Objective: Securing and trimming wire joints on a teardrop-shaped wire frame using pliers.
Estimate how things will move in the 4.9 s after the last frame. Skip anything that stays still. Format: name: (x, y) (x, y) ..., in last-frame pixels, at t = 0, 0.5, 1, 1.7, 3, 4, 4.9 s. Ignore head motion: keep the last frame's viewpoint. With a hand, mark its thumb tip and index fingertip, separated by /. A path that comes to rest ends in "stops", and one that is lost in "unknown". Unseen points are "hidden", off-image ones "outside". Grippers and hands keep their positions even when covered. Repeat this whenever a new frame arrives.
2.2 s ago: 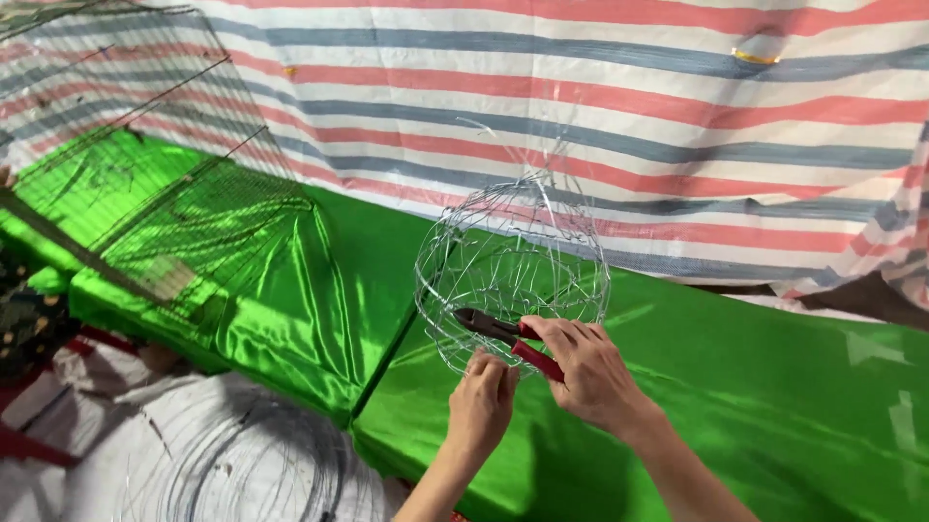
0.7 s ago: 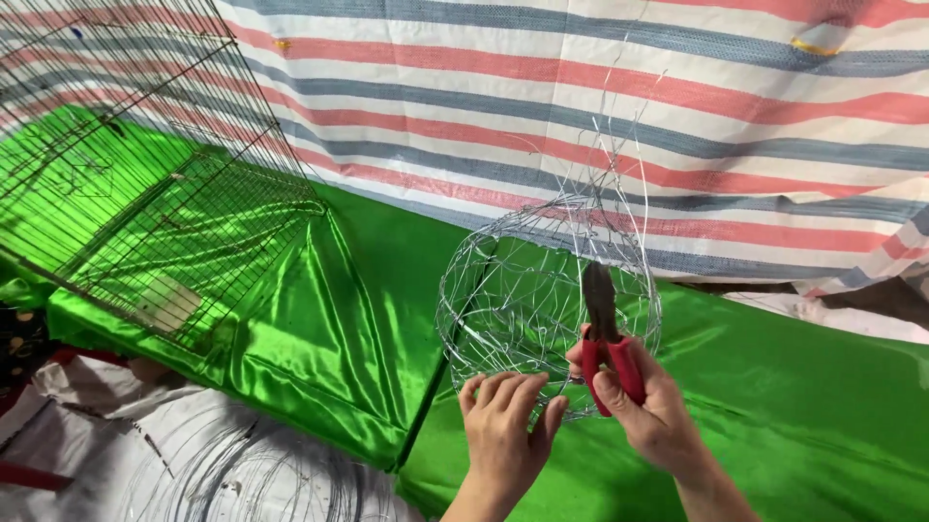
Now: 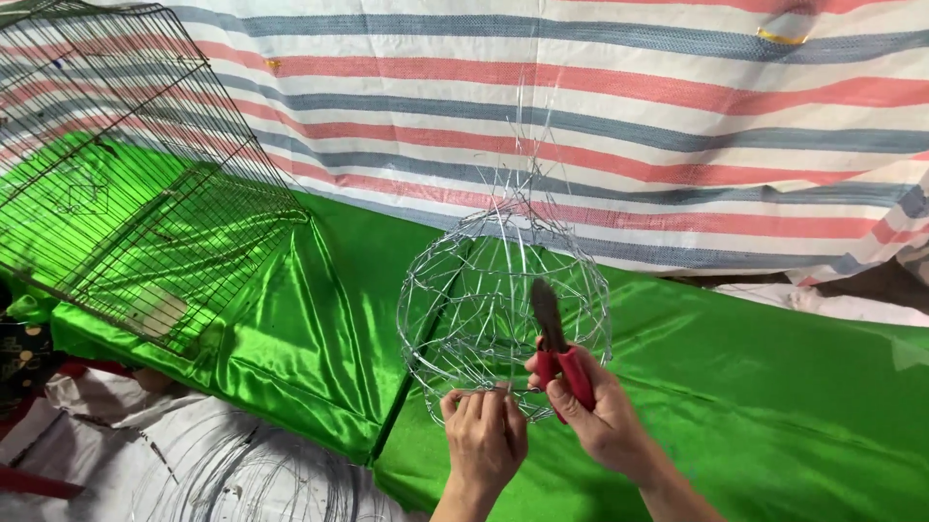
teardrop-shaped wire frame: (504, 307) (498, 313) (498, 318) (500, 315) (495, 315) (509, 287) (520, 270)
red-handled pliers: (556, 345) (549, 343) (547, 350) (555, 347) (560, 317) (661, 333) (644, 446)
left hand: (512, 400)/(513, 402) (517, 417)/(521, 404) (523, 415)/(520, 413) (504, 435)/(503, 417) (462, 418)/(456, 401) (486, 347)/(477, 355) (499, 322)/(490, 333)
right hand: (549, 388)/(536, 360) (547, 386)/(532, 357) (547, 389)/(533, 361) (555, 388)/(540, 355) (560, 357)/(547, 328) (649, 381)/(645, 360) (645, 490)/(665, 439)

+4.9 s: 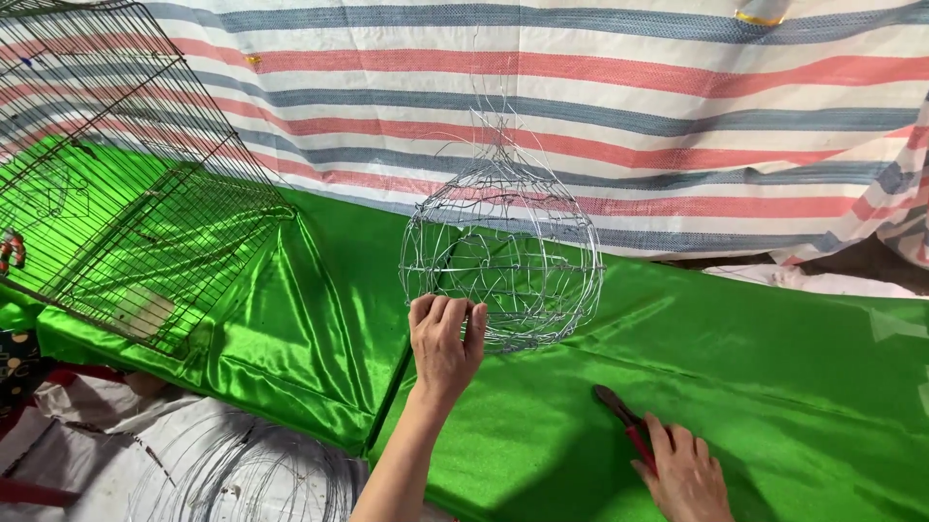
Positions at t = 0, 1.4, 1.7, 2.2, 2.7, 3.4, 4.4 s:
teardrop-shaped wire frame: (501, 254) (503, 248) (500, 250) (497, 270) (496, 283) (514, 273) (533, 272)
red-handled pliers: (631, 423) (627, 434) (627, 434) (630, 426) (637, 421) (653, 427) (664, 374)
left hand: (482, 306)/(474, 317) (495, 293)/(483, 306) (493, 294)/(481, 308) (490, 338)/(479, 347) (492, 354)/(482, 365) (513, 337)/(494, 349) (548, 341)/(523, 352)
right hand: (634, 466)/(652, 416) (542, 305)/(543, 293) (554, 317)/(545, 284) (651, 470)/(658, 466) (651, 461)/(669, 468) (683, 472)/(642, 445) (705, 405)/(672, 385)

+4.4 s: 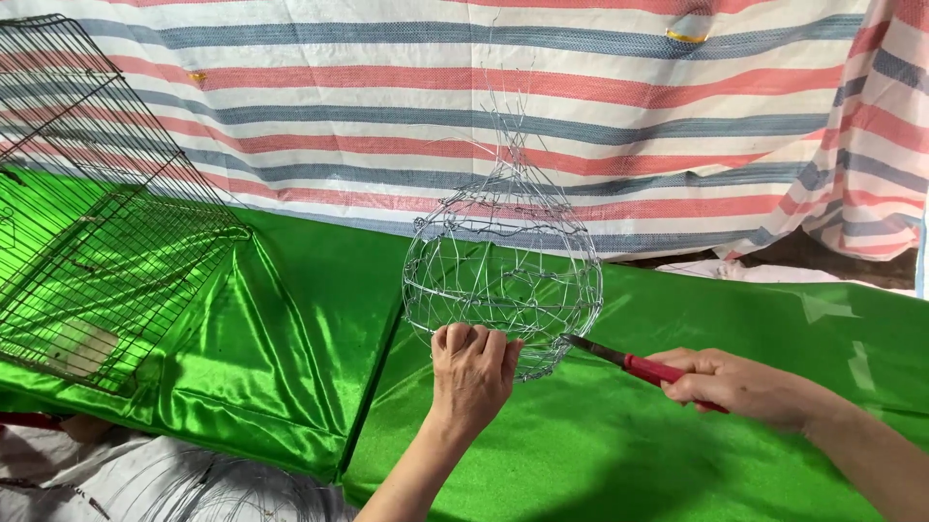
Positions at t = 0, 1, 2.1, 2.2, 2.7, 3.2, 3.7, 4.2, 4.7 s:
teardrop-shaped wire frame: (502, 276) (510, 276) (496, 258) (495, 258) (498, 263) (503, 259) (514, 268) stops
red-handled pliers: (631, 364) (625, 373) (593, 340) (589, 343) (579, 359) (578, 373) (584, 388) (585, 394) (582, 384)
left hand: (521, 341)/(497, 354) (529, 343)/(504, 356) (509, 296)/(485, 321) (506, 295)/(483, 320) (508, 305)/(484, 325) (505, 306)/(480, 325) (514, 314)/(486, 332) stops
right hand: (670, 391)/(639, 375) (653, 413)/(643, 383) (607, 347)/(626, 322) (592, 356)/(618, 324) (597, 397)/(596, 343) (599, 407)/(591, 356) (598, 429)/(586, 373) (609, 431)/(591, 372) (606, 411)/(600, 359)

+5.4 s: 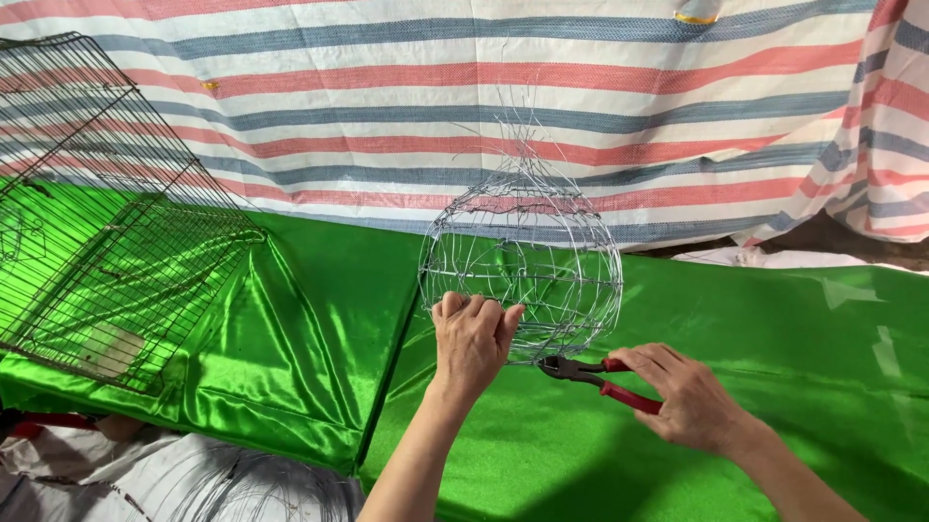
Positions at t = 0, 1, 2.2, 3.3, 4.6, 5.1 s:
teardrop-shaped wire frame: (521, 265) (519, 266) (500, 257) (496, 265) stops
red-handled pliers: (601, 377) (591, 390) (559, 312) (538, 318) (564, 381) (552, 429)
left hand: (523, 314)/(493, 329) (510, 320)/(486, 335) (469, 305)/(455, 302) (476, 349)/(476, 333) (491, 353)/(479, 326) (501, 360)/(492, 334)
right hand: (632, 407)/(616, 354) (619, 430)/(609, 368) (559, 346)/(560, 311) (534, 353)/(537, 321) (571, 410)/(543, 388) (577, 451)/(533, 440)

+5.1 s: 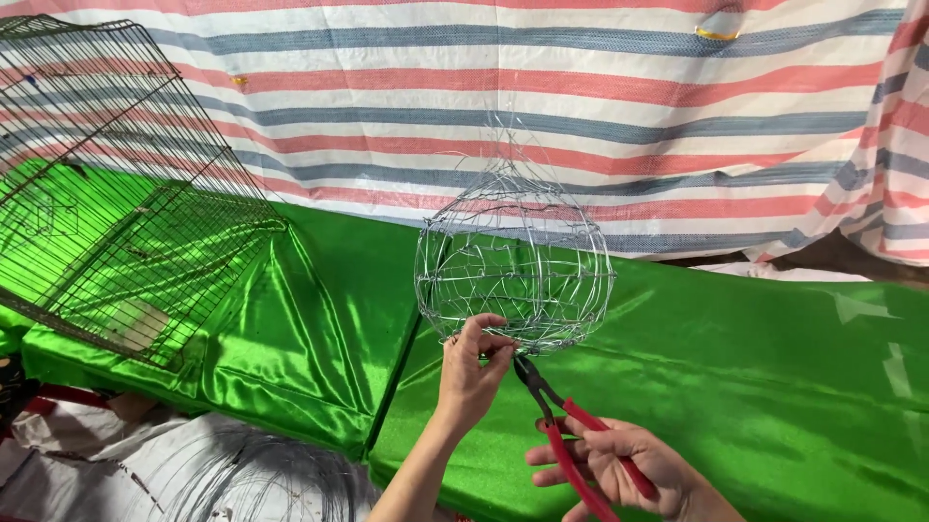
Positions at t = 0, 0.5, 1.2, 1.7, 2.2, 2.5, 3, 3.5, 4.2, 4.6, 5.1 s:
teardrop-shaped wire frame: (514, 261) (511, 262) (523, 268) (516, 267) (519, 270) (526, 270) (532, 273) (523, 272) (523, 279) stops
red-handled pliers: (559, 418) (561, 416) (571, 424) (575, 417) (589, 410) (597, 420) (601, 407) (597, 401) (590, 410) (594, 407) (588, 413)
left hand: (512, 350)/(504, 324) (516, 355)/(516, 332) (524, 365)/(535, 345) (532, 347)/(535, 343) (535, 349)/(541, 344) (536, 350)/(541, 345) (542, 350)/(540, 365) (531, 322)/(519, 318) (540, 283)/(522, 286) (532, 267)/(516, 282) (517, 258)/(505, 259)
right hand: (582, 439)/(540, 429) (584, 432)/(539, 426) (587, 438)/(550, 432) (586, 444)/(561, 425) (605, 444)/(583, 435) (616, 447)/(583, 433) (621, 439)/(595, 390) (609, 431)/(586, 386) (608, 438)/(581, 391) (610, 434)/(588, 386) (606, 441)/(582, 392)

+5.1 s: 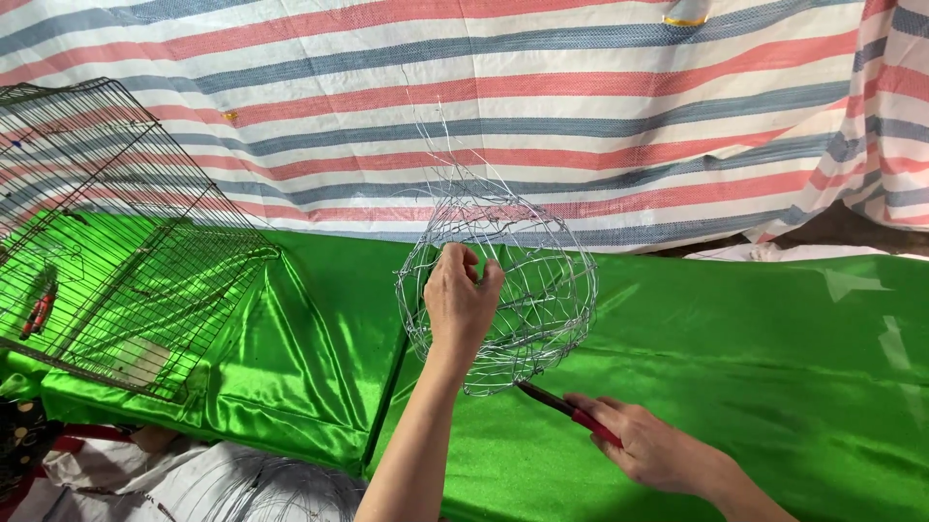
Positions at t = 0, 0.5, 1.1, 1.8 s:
red-handled pliers: (573, 413) (574, 415) (572, 414) (578, 345)
left hand: (488, 267)/(475, 269) (495, 281)/(500, 279) (498, 290)/(508, 274) (492, 294)/(482, 272)
right hand: (593, 440)/(567, 393) (593, 444)/(570, 396) (590, 447)/(566, 413) (568, 385)/(560, 351)

